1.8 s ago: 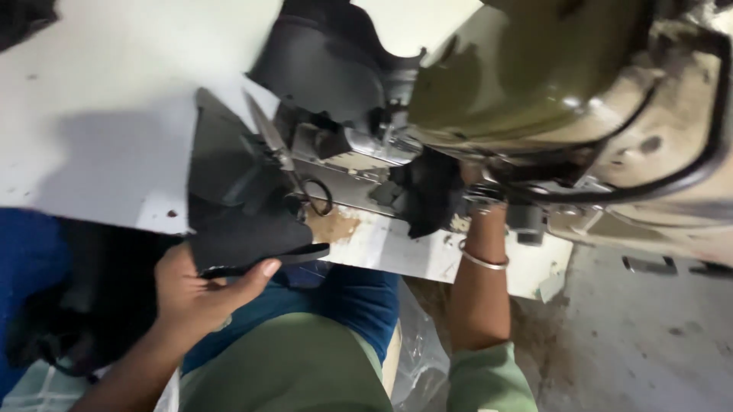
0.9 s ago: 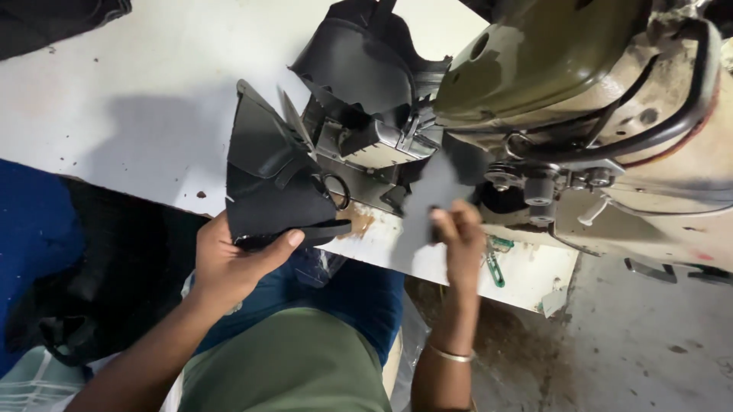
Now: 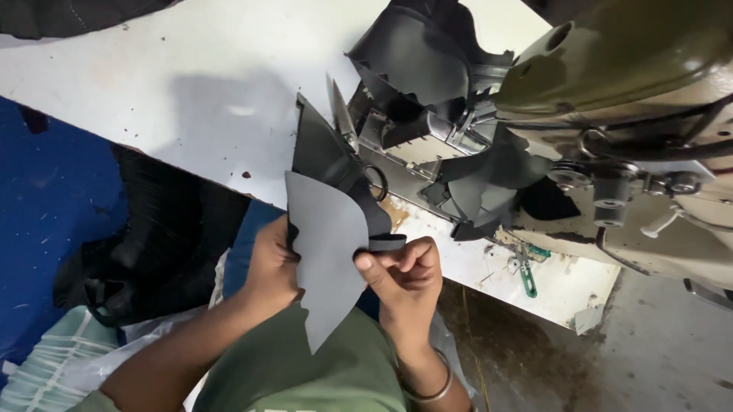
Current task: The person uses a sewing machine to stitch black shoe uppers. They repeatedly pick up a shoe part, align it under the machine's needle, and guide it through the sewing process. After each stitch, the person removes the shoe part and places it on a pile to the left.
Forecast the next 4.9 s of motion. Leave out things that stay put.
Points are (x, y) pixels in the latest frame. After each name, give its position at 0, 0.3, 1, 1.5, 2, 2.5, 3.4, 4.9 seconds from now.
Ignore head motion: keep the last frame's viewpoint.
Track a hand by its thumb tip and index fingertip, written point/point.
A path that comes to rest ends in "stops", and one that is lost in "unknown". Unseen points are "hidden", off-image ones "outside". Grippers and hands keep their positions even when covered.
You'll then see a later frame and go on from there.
black shoe upper: (329, 166) (329, 173) (312, 173) (313, 179) (332, 187) (330, 196) (437, 203) (431, 174)
grey scalloped heel piece: (326, 252) (327, 256) (348, 232) (335, 228) (327, 229) (316, 226) (407, 200) (404, 157)
left hand: (337, 258)/(332, 230) (335, 264)/(330, 235) (346, 251)/(353, 236) (336, 256)/(340, 241) (324, 244)/(307, 210) (327, 257)/(320, 212) (413, 229)/(449, 172) (411, 177)/(455, 140)
right hand: (367, 260)/(402, 264) (362, 260)/(403, 266) (376, 248)/(412, 257) (365, 260)/(364, 214) (340, 265)/(370, 202) (367, 253)/(382, 215) (487, 221)/(478, 206) (479, 199)/(476, 168)

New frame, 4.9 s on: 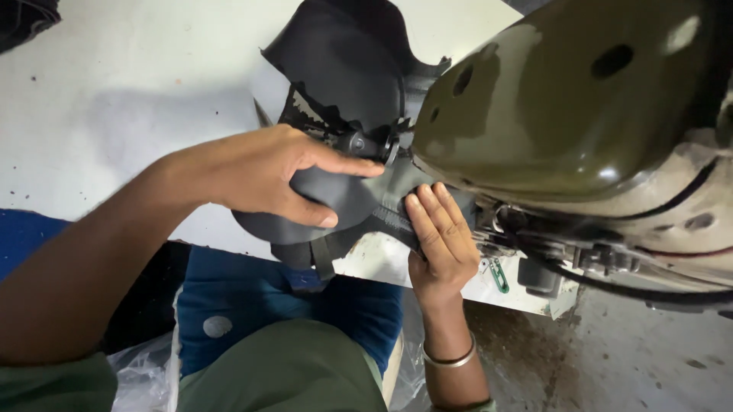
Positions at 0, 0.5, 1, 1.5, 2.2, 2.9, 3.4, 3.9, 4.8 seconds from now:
black shoe upper: (361, 212) (367, 215) (376, 224) (372, 217) (366, 220) (359, 207) (357, 208) (358, 197) (372, 173)
grey scalloped heel piece: (326, 197) (347, 204) (349, 219) (349, 209) (335, 212) (320, 193) (331, 190) (341, 176) (354, 173)
left hand: (330, 228)/(383, 169) (352, 226)/(386, 179) (355, 238)/(388, 187) (360, 231)/(392, 179) (340, 237)/(382, 184) (328, 224)/(380, 178) (340, 217)/(379, 183) (347, 205)/(375, 173) (375, 203)/(371, 159)
right hand: (425, 225)/(412, 197) (450, 210)/(436, 185) (423, 224)/(417, 209) (424, 213)/(430, 192) (431, 225)/(408, 198) (424, 218)/(403, 186) (436, 208)/(417, 169) (435, 195)/(427, 167) (410, 126)/(393, 96)

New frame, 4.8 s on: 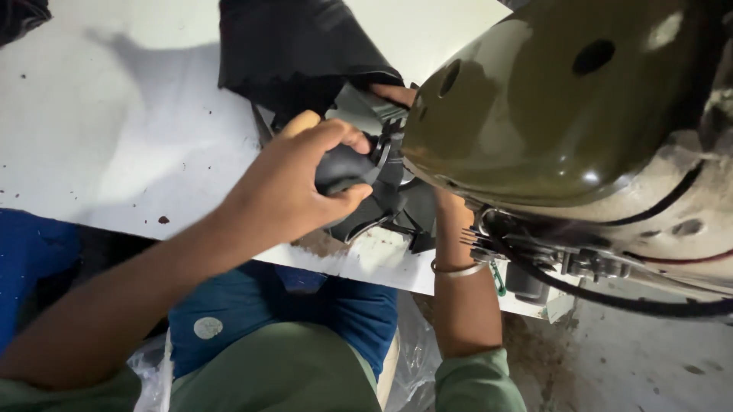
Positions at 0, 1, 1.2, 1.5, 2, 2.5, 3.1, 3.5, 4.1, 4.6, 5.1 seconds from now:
black shoe upper: (292, 48) (292, 48) (292, 48) (292, 48) (292, 48) (292, 48) (175, 93) (46, 100) outside hidden hidden
black shoe upper: (361, 166) (361, 142) (356, 137) (355, 130) (351, 103) (346, 75) stops
grey scalloped heel piece: (341, 166) (348, 139) (343, 135) (348, 115) (345, 92) (346, 82) (341, 91) stops
black-handled scissors: (269, 172) (269, 172) (269, 172) (269, 172) (269, 172) (269, 172) (260, 213) (227, 202) (220, 190) (257, 198) (264, 194)
left hand: (364, 197)/(359, 151) (359, 167)/(376, 104) (358, 155)/(367, 88) (361, 144)/(357, 72) (363, 109)/(338, 54) (352, 100)/(294, 34) (180, 60)/outside (156, 160)/(107, 130) (38, 201)/outside (12, 51)/outside outside
right hand: (400, 117)/(382, 87) (367, 219)/(380, 223) (374, 211)/(387, 223) (395, 190)/(408, 203) (409, 155)/(437, 123) (502, 89)/(521, 66) (299, 241)/(306, 223) (262, 248)/(272, 238) (253, 230)/(256, 233) (273, 239)/(281, 231) (270, 238)/(292, 218)

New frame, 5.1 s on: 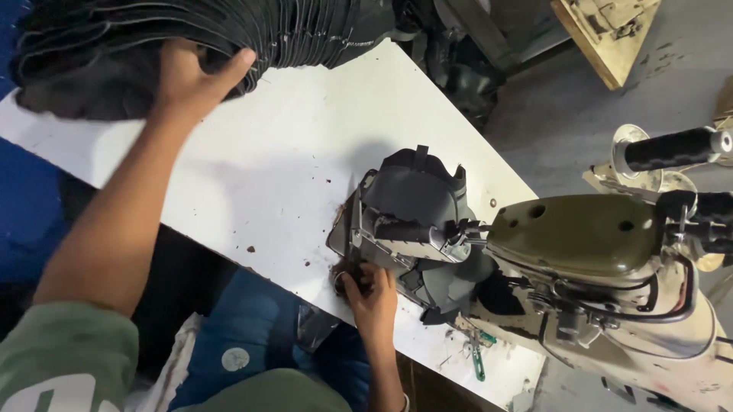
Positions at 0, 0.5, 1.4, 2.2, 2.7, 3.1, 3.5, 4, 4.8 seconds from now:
black shoe upper: (103, 82) (311, 227) (366, 287) (377, 299) (364, 298) (363, 293) (371, 284) (365, 273) (365, 285)
black-handled scissors: (354, 243) (381, 247) stops
left hand: (248, 67)/(234, 44) (333, 274)/(335, 269) (412, 358)/(410, 345) (391, 359)/(394, 339) (390, 360)/(393, 340) (386, 355)/(384, 335) (384, 339)/(384, 321) (375, 325)/(374, 308) (380, 343)/(376, 330)
right hand: (345, 277)/(363, 267) (356, 295)/(362, 282) (425, 339)/(418, 330) (402, 360)/(413, 354) (406, 351)/(407, 343) (405, 349)/(402, 345) (464, 266)/(471, 264) (487, 274)/(498, 268) (418, 373)/(424, 360)

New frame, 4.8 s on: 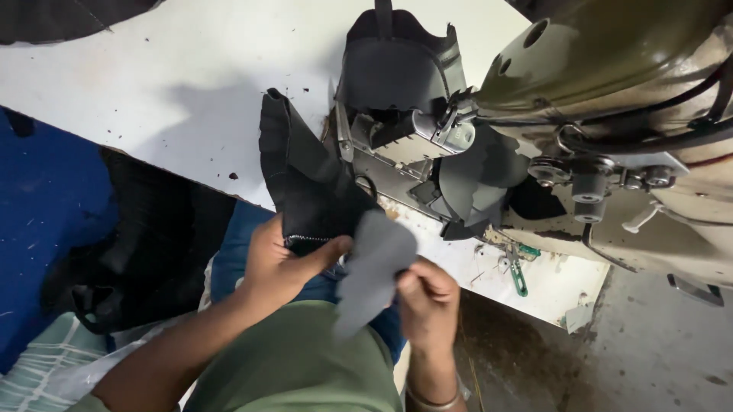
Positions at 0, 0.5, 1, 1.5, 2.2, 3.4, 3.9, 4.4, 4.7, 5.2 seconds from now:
black shoe upper: (309, 183) (298, 162) (295, 163) (291, 167) (320, 187) (347, 260) (436, 197) (430, 181) (423, 176) (416, 166)
grey scalloped heel piece: (372, 269) (319, 251) (337, 242) (338, 227) (319, 241) (306, 281) (405, 195) (398, 170) (395, 162) (394, 149)
left hand: (340, 247)/(334, 234) (325, 261)/(319, 235) (319, 245)/(327, 235) (340, 244)/(343, 239) (321, 250)/(313, 218) (313, 319)/(331, 247) (413, 225)/(455, 166) (407, 193)/(442, 148) (406, 186)/(441, 144) (404, 169)/(445, 140)
right hand: (405, 278)/(410, 264) (353, 260)/(391, 268) (360, 246)/(395, 255) (362, 244)/(398, 254) (340, 265)/(365, 207) (389, 263)/(385, 243) (486, 213)/(472, 201) (478, 193)/(467, 173) (477, 196)/(466, 168) (467, 193)/(463, 158)

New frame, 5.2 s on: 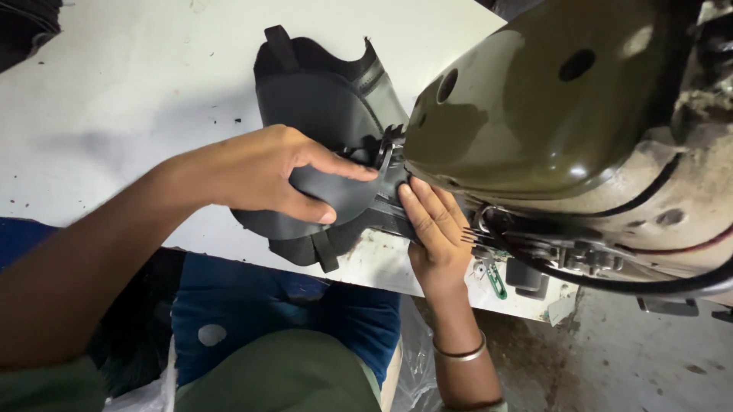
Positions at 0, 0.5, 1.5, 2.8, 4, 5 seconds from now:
black shoe upper: (324, 92) (324, 92) (324, 92) (324, 92) (324, 92) (63, 211)
black shoe upper: (349, 208) (341, 176) (361, 166) (364, 134) (334, 87) (334, 87)
grey scalloped heel piece: (315, 105) (315, 105) (315, 105) (315, 105) (315, 105) (160, 282)
grey scalloped heel piece: (321, 192) (324, 170) (349, 165) (353, 122) (329, 95) (329, 95)
black-handled scissors: (282, 164) (282, 164) (282, 164) (282, 164) (282, 164) (297, 266)
left hand: (328, 225)/(377, 177) (347, 195)/(361, 172) (386, 187)/(366, 130) (369, 142)/(364, 79) (243, 139)/(218, 107) (62, 289)/outside
right hand: (419, 220)/(405, 188) (429, 184)/(430, 160) (395, 136)/(407, 99) (404, 189)/(423, 167) (411, 200)/(419, 198) (282, 267)/(286, 267)

